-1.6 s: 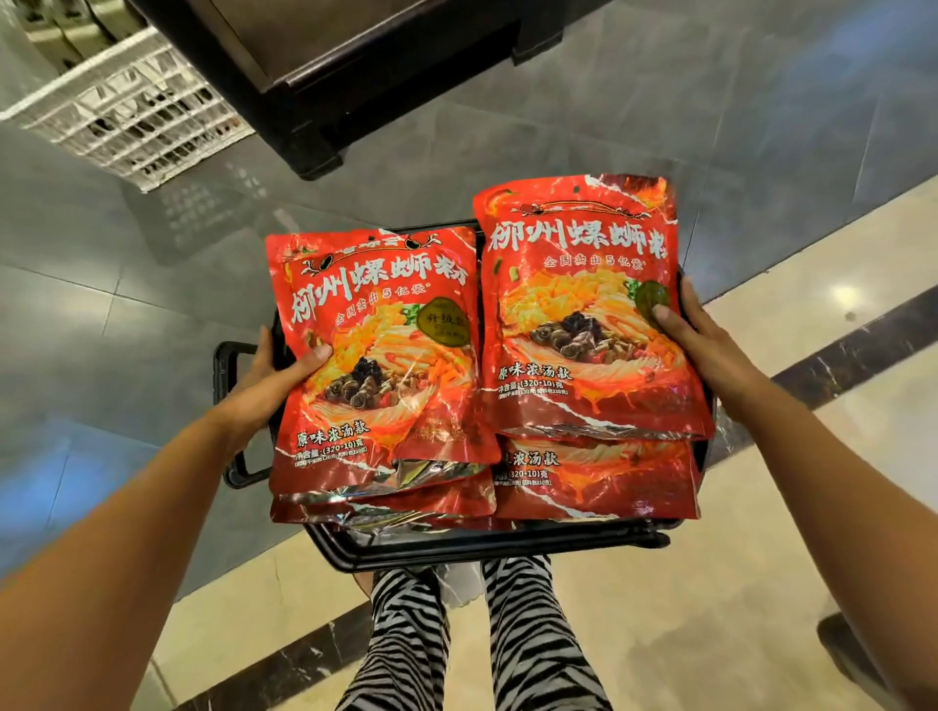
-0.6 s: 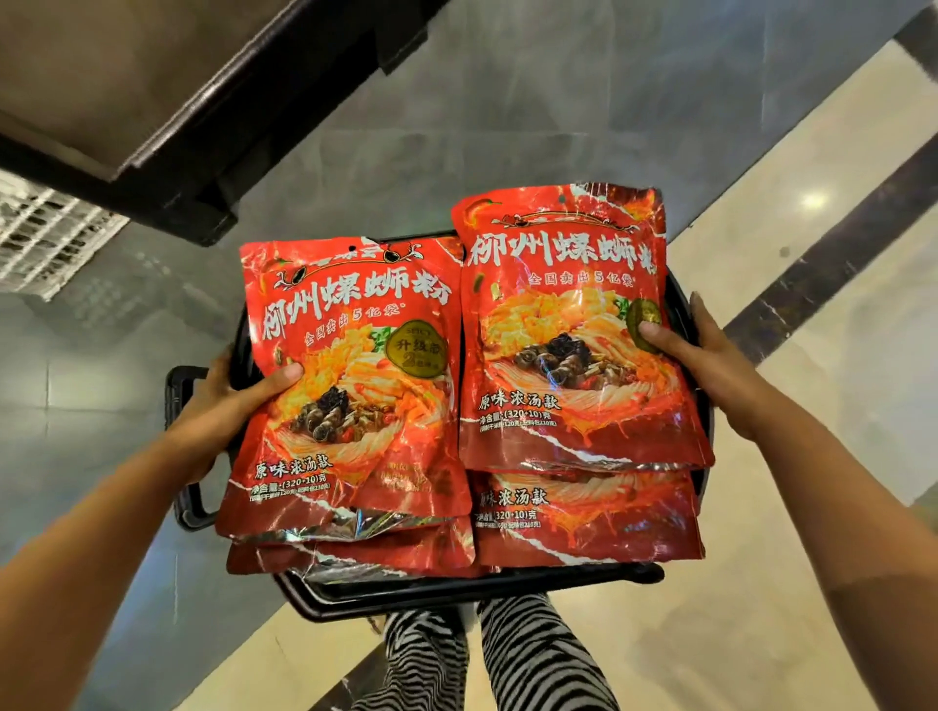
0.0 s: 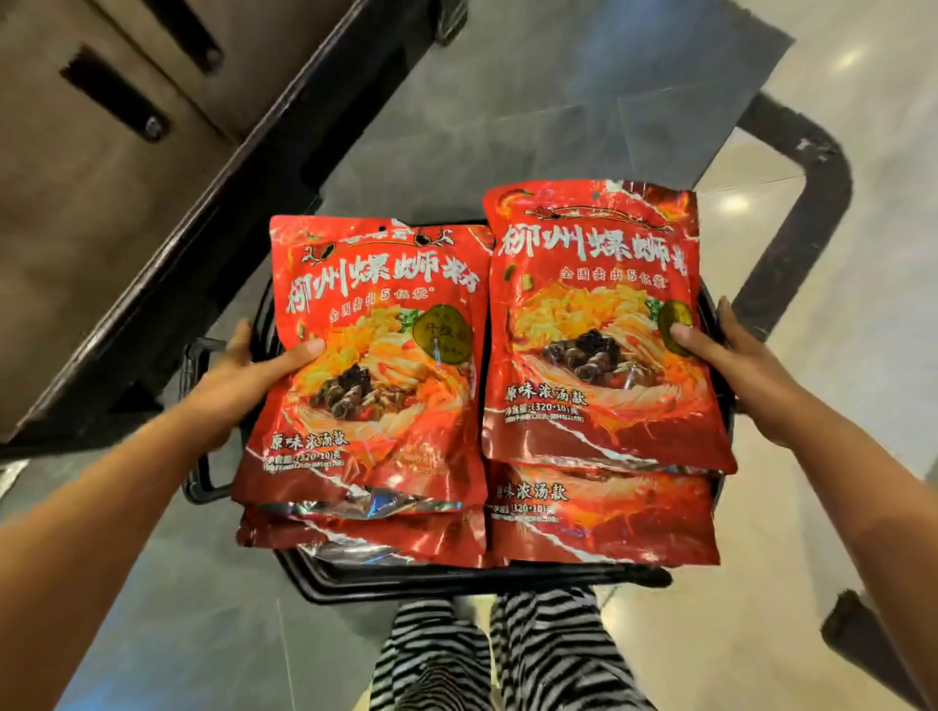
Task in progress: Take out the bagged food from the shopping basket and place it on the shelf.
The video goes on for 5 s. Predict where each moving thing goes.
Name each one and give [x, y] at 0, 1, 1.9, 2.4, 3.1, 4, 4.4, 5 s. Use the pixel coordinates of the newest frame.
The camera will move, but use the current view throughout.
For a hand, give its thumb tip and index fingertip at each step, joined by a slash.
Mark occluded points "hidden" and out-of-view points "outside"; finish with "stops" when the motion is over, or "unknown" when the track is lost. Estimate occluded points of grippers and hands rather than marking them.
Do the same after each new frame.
black shopping basket: [487, 418] [648, 68] outside outside outside stops
red noodle bags: [369, 362] outside outside outside outside outside outside hidden
red noodle bags: [601, 327] outside outside outside outside outside outside hidden
left hand: [323, 345]/[267, 314] outside outside outside outside outside outside unknown
right hand: [676, 323]/[709, 292] outside outside outside outside outside outside unknown

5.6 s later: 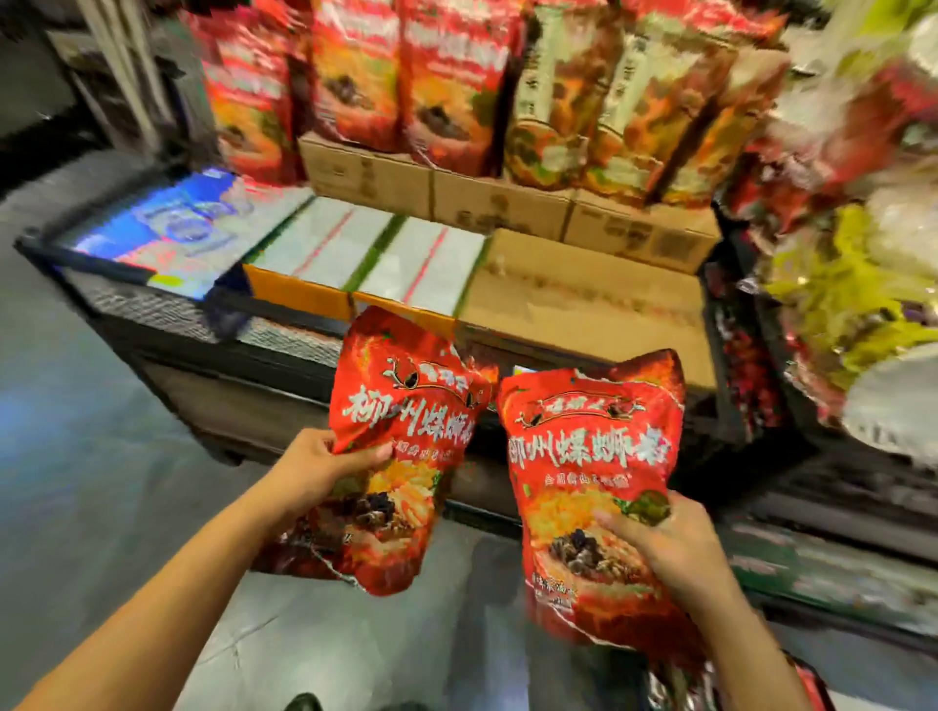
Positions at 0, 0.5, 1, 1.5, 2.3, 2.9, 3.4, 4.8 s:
red noodle bags: [388, 454] [140, 283] [251, 71] [326, 86] [334, 111] [334, 110] [335, 113] [357, 145]
red noodle bags: [598, 501] [358, 320] [414, 131] [435, 109] [426, 114] [438, 121] [441, 131] [432, 131]
left hand: [400, 455]/[391, 457] [171, 306]/[190, 313] [250, 103]/[273, 139] [324, 113]/[327, 127] [331, 145]/[326, 136] [327, 122]/[297, 121] [326, 107]/[298, 120] [449, 306]/[480, 283]
right hand: [594, 520]/[607, 501] [391, 361]/[421, 347] [436, 183]/[455, 179] [431, 162]/[450, 161] [439, 158]/[461, 157] [452, 159]/[477, 168] [461, 161]/[480, 174] [487, 408]/[542, 463]

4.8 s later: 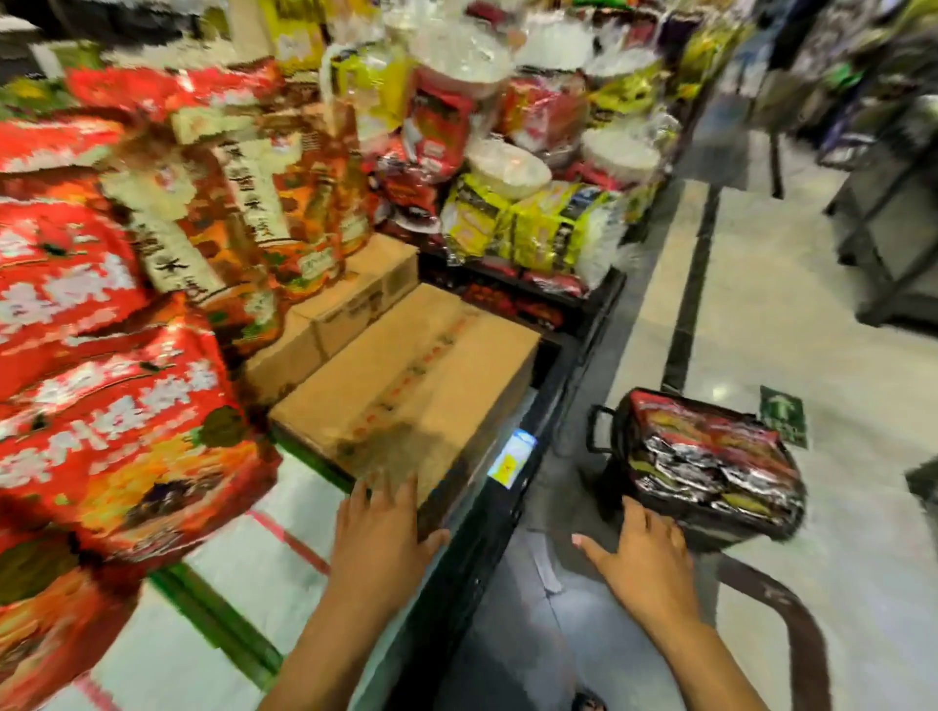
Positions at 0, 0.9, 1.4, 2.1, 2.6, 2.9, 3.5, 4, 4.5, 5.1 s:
red noodle bags: [674, 432] [674, 432] [674, 432] [676, 421] [663, 430] [667, 424] [689, 388] [702, 401] [697, 610] outside
red noodle bags: [744, 454] [744, 454] [744, 454] [742, 455] [728, 483] [733, 478] [758, 440] [737, 409] [657, 483] [514, 501]
left hand: [453, 524]/[412, 474] [773, 426]/[721, 388] [753, 366]/[711, 344] [688, 410]/[644, 401] [681, 408]/[638, 422] [677, 412]/[658, 412] [690, 377]/[673, 382] [689, 388]/[665, 401] [650, 600]/[610, 620] outside
right hand: [576, 524]/[629, 491] [872, 455]/[905, 468] [841, 393]/[874, 411] [777, 426]/[797, 443] [744, 443]/[766, 461] [744, 438]/[761, 448] [765, 401]/[763, 401] [768, 365]/[740, 371] [746, 481]/[676, 467] [597, 541]/[535, 515]

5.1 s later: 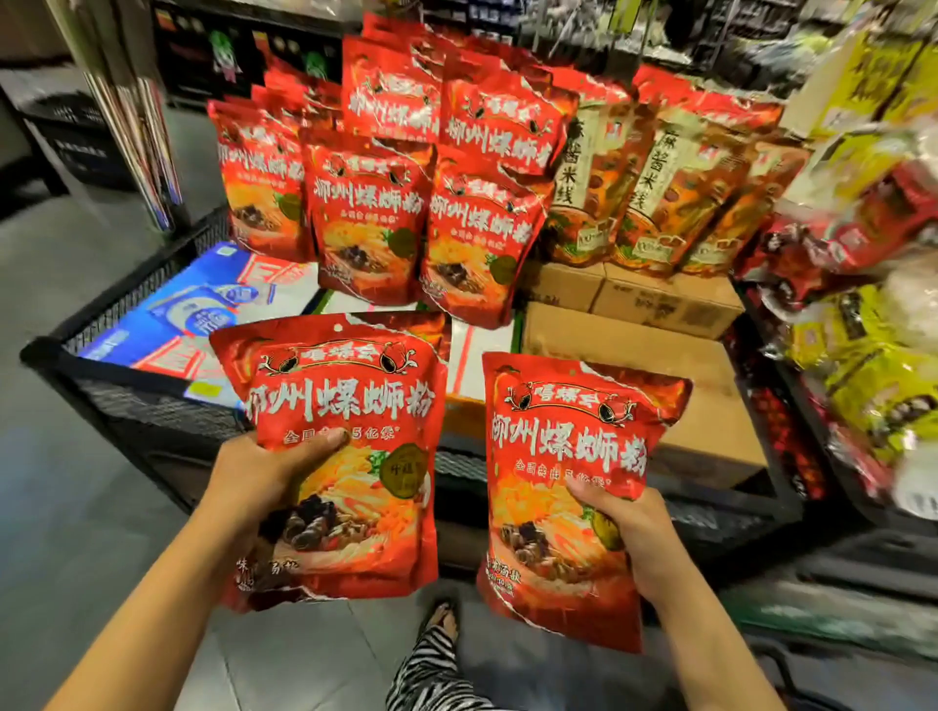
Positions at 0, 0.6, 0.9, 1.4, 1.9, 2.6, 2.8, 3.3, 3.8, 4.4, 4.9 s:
red noodle bags: [340, 457] [343, 304] [364, 257] [380, 293] [374, 292] [377, 282] stops
red noodle bags: [575, 495] [497, 322] [499, 284] [501, 308] [499, 313] [489, 308] stops
left hand: [340, 427]/[323, 424] [331, 246]/[319, 245] [344, 200]/[337, 208] [367, 232]/[349, 233] [365, 219]/[322, 235] [398, 289]/[367, 256] [422, 314]/[412, 272] [455, 420]/[484, 372] [596, 593]/[635, 517] outside outside
right hand: [563, 482]/[560, 455] [462, 274]/[478, 270] [458, 232]/[473, 228] [463, 256]/[498, 266] [471, 259]/[508, 273] [481, 321]/[538, 313] [485, 341]/[546, 347] [510, 495]/[596, 545] outside outside outside

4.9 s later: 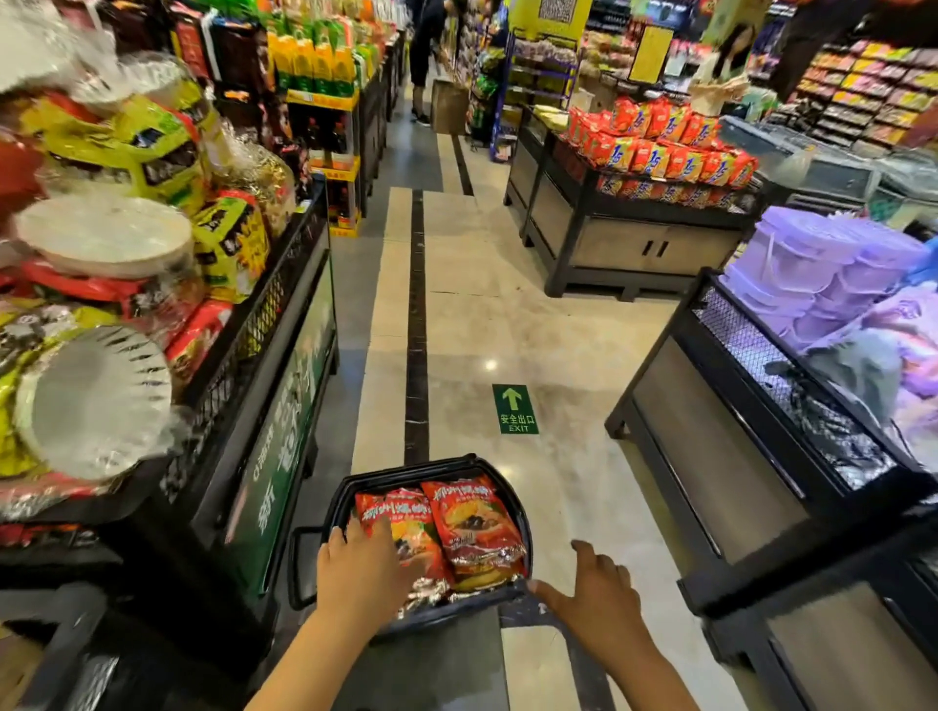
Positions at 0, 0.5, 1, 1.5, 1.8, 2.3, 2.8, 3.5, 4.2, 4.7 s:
red noodle bags: [403, 540] [403, 540] [403, 540] [396, 537] [394, 542] [395, 536] [366, 534] outside hidden hidden
red noodle bags: [475, 525] [475, 525] [475, 525] [471, 521] [471, 527] [471, 523] [473, 505] outside outside hidden
left hand: [428, 550]/[379, 508] [397, 491]/[354, 463] [405, 501]/[359, 490] [406, 520]/[366, 533] [407, 518]/[365, 535] [402, 522]/[386, 526] [382, 519]/[364, 521] outside unknown
right hand: [531, 567]/[576, 534] [480, 501]/[520, 477] [475, 498]/[508, 490] [478, 507]/[502, 509] [469, 511]/[496, 513] [461, 506]/[497, 517] [468, 510]/[475, 497] outside outside unknown

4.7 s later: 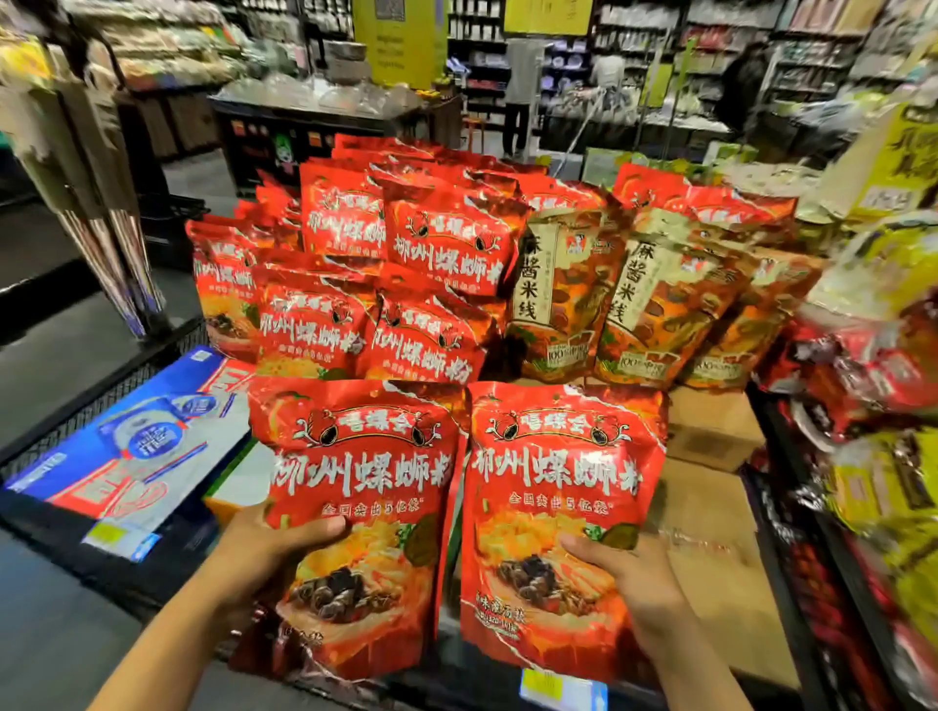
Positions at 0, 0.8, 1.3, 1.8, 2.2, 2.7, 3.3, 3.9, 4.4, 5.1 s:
red noodle bags: [352, 528] [286, 374] [272, 370] [267, 367] [270, 372] [272, 377] [250, 370] [263, 388] hidden hidden
red noodle bags: [560, 528] [474, 433] [448, 458] [458, 461] [488, 464] [470, 462] [469, 454] [420, 429] [420, 429] hidden
left hand: [349, 548]/[342, 502] [278, 376]/[288, 371] [265, 375]/[282, 373] [271, 340]/[280, 337] [252, 341]/[271, 340] [274, 335]/[286, 347] [268, 358]/[230, 322] [511, 678]/[482, 617] outside outside
right hand: [552, 547]/[560, 511] [412, 409]/[437, 397] [369, 419]/[410, 416] [403, 393]/[419, 394] [425, 398]/[444, 406] [422, 400]/[430, 413] [420, 442]/[475, 444] outside outside unknown

